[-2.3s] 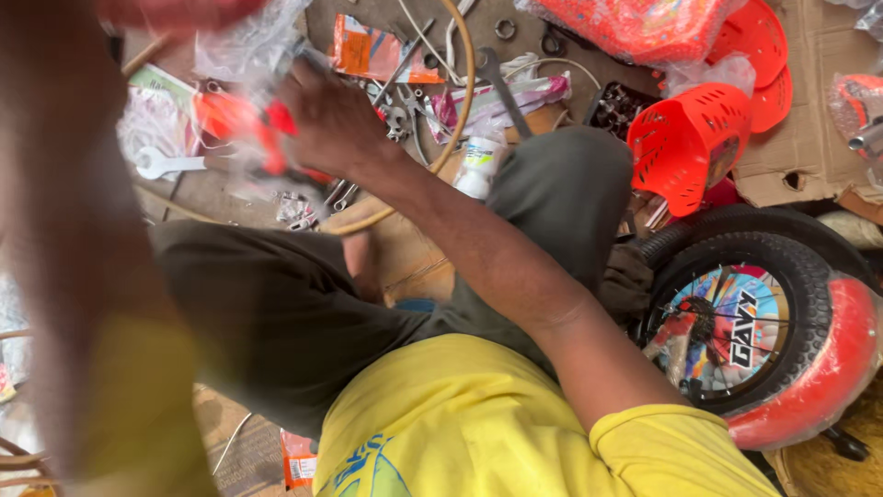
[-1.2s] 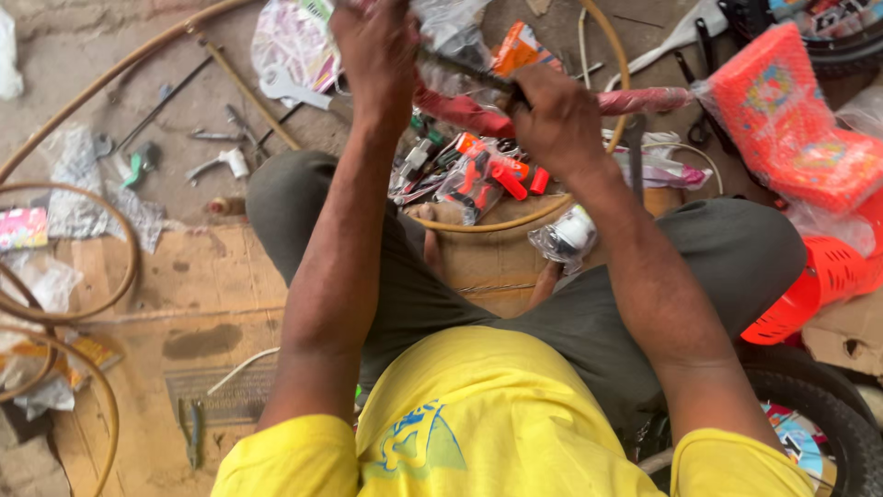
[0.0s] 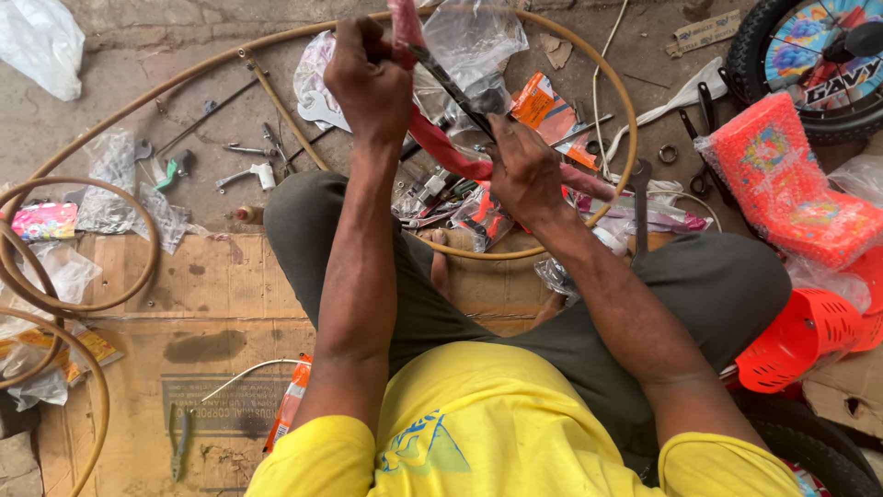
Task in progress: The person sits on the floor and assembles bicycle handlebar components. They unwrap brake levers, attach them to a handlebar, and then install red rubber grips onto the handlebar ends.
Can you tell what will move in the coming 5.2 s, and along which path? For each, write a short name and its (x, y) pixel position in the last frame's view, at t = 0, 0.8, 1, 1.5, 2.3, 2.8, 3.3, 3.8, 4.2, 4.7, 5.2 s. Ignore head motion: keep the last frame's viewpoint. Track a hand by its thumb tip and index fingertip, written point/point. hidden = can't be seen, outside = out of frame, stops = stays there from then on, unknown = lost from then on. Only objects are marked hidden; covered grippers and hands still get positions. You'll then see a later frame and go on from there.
black handlebar with red padding: (441, 117) (496, 113) (481, 96) (389, 103) (423, 95) (441, 127) (444, 67) (477, 58) (458, 81) (438, 77) (454, 98)
pink plastic wrapping piece: (586, 184) (650, 190) (628, 183) (492, 171) (450, 146) (488, 201) (650, 55) (432, 59) (269, 61) (78, 64) (78, 64)
left hand: (378, 42)/(382, 35) (430, 79)/(434, 62) (519, 105)/(511, 125) (445, 55)/(434, 56) (427, 43)/(421, 53) (431, 52)/(421, 56) (470, 76)/(459, 48) (493, 100)/(486, 74) (459, 63)/(467, 61) (436, 15)/(447, 15) (441, 48)/(445, 44)
right hand: (499, 148)/(497, 113) (544, 141)/(546, 113) (528, 135)/(528, 117) (482, 195)/(496, 160) (448, 176)/(456, 164) (503, 248)/(510, 226) (820, 59)/(816, 86) (557, 121)/(574, 106) (465, 157)/(488, 145) (432, 140)/(424, 146) (447, 178)/(460, 176)

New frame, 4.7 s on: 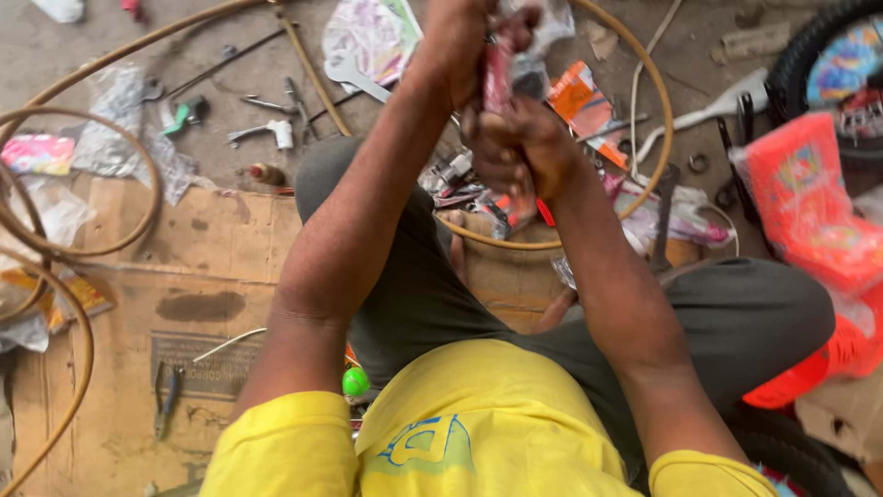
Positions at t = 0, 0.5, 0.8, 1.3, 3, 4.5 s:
black handlebar with red padding: (497, 62) (502, 83) (525, 40) outside (488, 96) (414, 126)
clear plastic brake lever bag: (517, 202) (517, 202) (517, 202) (517, 202) (517, 202) (609, 116)
left hand: outside (494, 28)/(497, 24) (517, 46)/(532, 17) outside (438, 24)/(434, 46) (563, 129)/(574, 115)
right hand: (487, 130)/(475, 134) (485, 169)/(497, 167) (503, 181)/(525, 153) (481, 120)/(497, 93) (558, 144)/(581, 123) (656, 126)/(653, 105)

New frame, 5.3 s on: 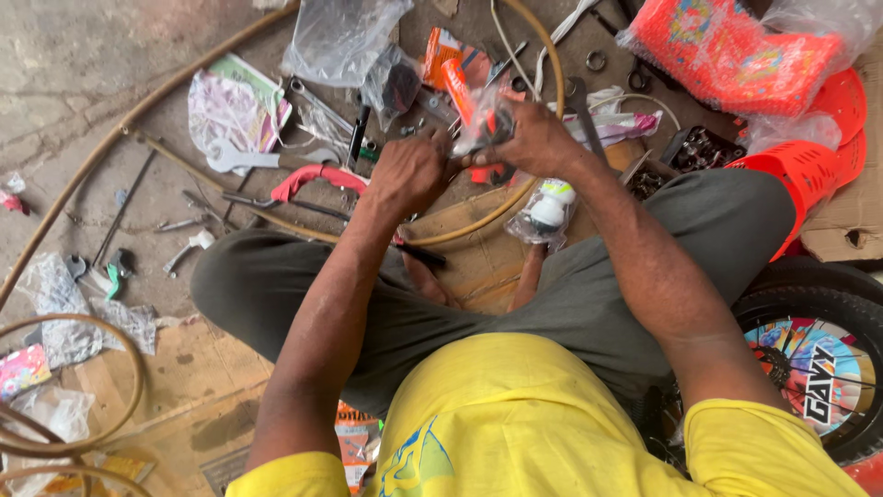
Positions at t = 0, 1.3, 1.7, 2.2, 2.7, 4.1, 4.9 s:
clear plastic brake lever bag: (483, 127) (494, 81) (469, 81) (320, 49) (360, 69) stops
orange and black brake lever: hidden (481, 94) (449, 78) (507, 56) (454, 129) (405, 118) (442, 147)
orange and black brake lever: hidden (505, 83) (493, 72) (552, 54) (491, 82) (518, 94) (498, 73)
left hand: (465, 161)/(438, 152) (470, 133)/(449, 106) (427, 95)/(425, 98) (297, 65)/(261, 59) (440, 117)/(437, 98) (353, 76)/(385, 69) (427, 140)/(441, 153)
right hand: (470, 165)/(488, 131) (519, 62)/(523, 48) (548, 77)/(518, 42) (567, 42)/(556, 40) (512, 88)/(514, 73) (517, 107)/(515, 82) (455, 158)/(440, 126)

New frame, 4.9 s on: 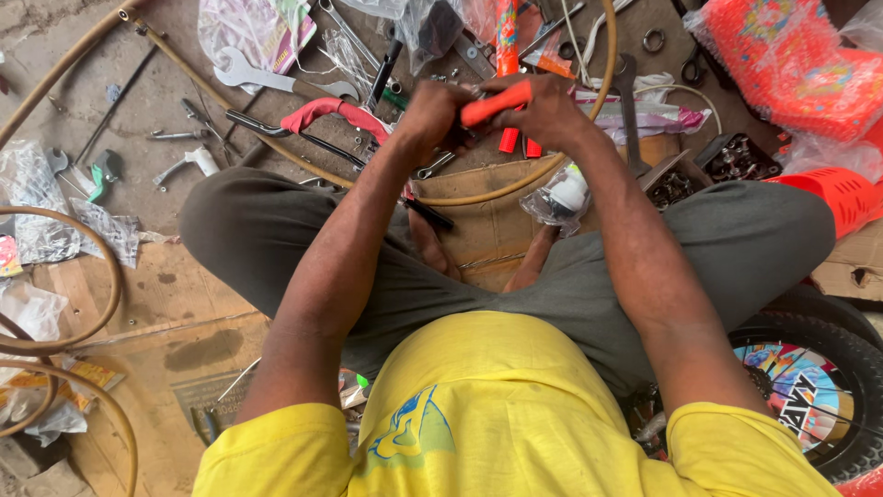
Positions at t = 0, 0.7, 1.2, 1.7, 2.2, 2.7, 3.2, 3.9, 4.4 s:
black handlebar with red padding: (331, 121) (341, 123) (358, 97) (349, 102) (334, 96) (327, 85) (337, 60) (344, 67) (364, 56)
orange and black brake lever: (483, 108) (468, 104) (468, 104) (510, 78) (494, 38) (471, 16) (455, 54) (521, 109) (545, 59)
orange and black brake lever: (549, 35) (533, 13) stops
left hand: (467, 97)/(479, 114) (426, 215)/(424, 208) (443, 131)/(451, 118) (433, 64)/(426, 56) (435, 74)/(431, 68) (448, 86)/(433, 69) (447, 103)/(440, 72) (448, 97)/(447, 82) (459, 95)/(459, 82)
right hand: (495, 123)/(486, 84) (547, 44)/(543, 59) (504, 112)/(499, 109) (504, 89)/(516, 86) (490, 76)/(477, 63) (437, 62)/(443, 62) (432, 88)/(425, 73) (474, 126)/(501, 115) (497, 101)/(500, 138)

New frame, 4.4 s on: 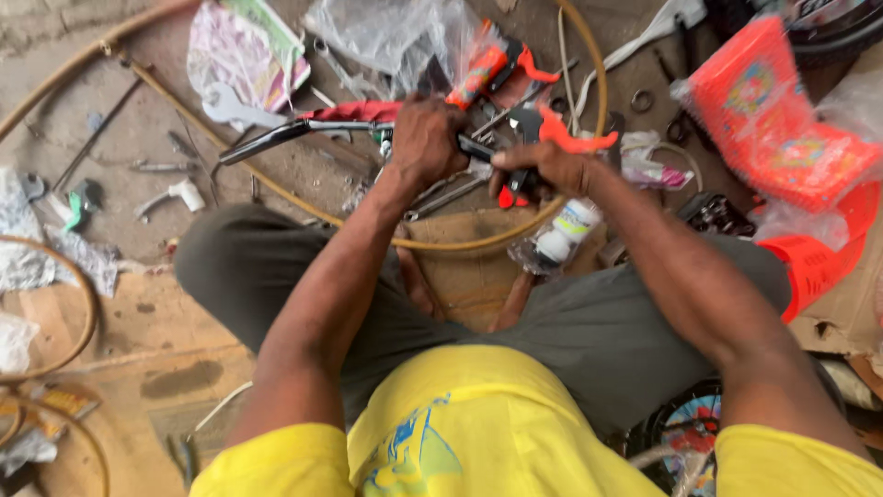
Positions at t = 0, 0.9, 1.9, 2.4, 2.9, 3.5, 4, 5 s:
black handlebar with red padding: (370, 119) (367, 131) (386, 132) (380, 134) (381, 127) (373, 125) (373, 135) (371, 121)
orange and black brake lever: (549, 130) (501, 97) (513, 128) (499, 142) (504, 106) (507, 57) (482, 51) (498, 68)
red rubber grip: (506, 197) (506, 197) (506, 197) (506, 197) (506, 197) (526, 158) (624, 133) (571, 117)
left hand: (460, 148)/(460, 136) (459, 138)/(459, 120) (490, 149)/(488, 137) (478, 151)/(481, 140) (487, 123)/(485, 111) (476, 103)/(472, 93) (471, 104)/(460, 98) (466, 117)/(469, 107)
right hand: (498, 160)/(500, 193) (468, 102)/(464, 141) (516, 178)/(506, 94) (497, 187)/(490, 96) unknown

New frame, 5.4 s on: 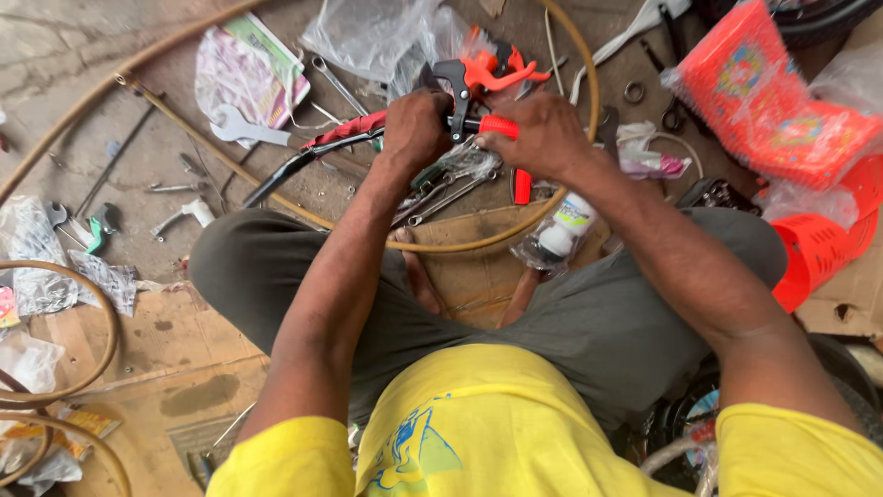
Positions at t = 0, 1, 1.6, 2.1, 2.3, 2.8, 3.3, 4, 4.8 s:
black handlebar with red padding: (359, 131) (352, 117) (357, 122) (401, 91) (388, 78) (349, 138) (345, 104) (389, 119) (411, 125)
orange and black brake lever: (476, 75) (477, 87) (481, 67) (486, 8) (419, 53) (282, 145) (290, 82) (335, 80) (351, 89)
orange and black brake lever: (513, 61) (513, 61) (513, 61) (513, 61) (513, 61) (513, 61) (516, 58) (631, 53) (559, 85)
red rubber grip: (504, 128) (446, 85) (478, 154) (551, 38) (472, 65) (259, 138) outside (297, 100) (323, 80)
left hand: (451, 121)/(446, 111) (449, 119)/(448, 112) (449, 117)/(450, 106) (342, 138)/(323, 132) (379, 138)/(362, 127) (398, 61)/(412, 105) (411, 58)/(412, 99) (461, 69)/(459, 111) (487, 109)/(478, 127)
right hand: (481, 140)/(495, 112) (477, 150)/(487, 121) (486, 137)/(486, 102) (562, 20)/outside (560, 86)/(559, 67) (544, 139)/(535, 120) (485, 97)/(482, 76) (646, 27)/(637, 43) (522, 109)/(513, 105)

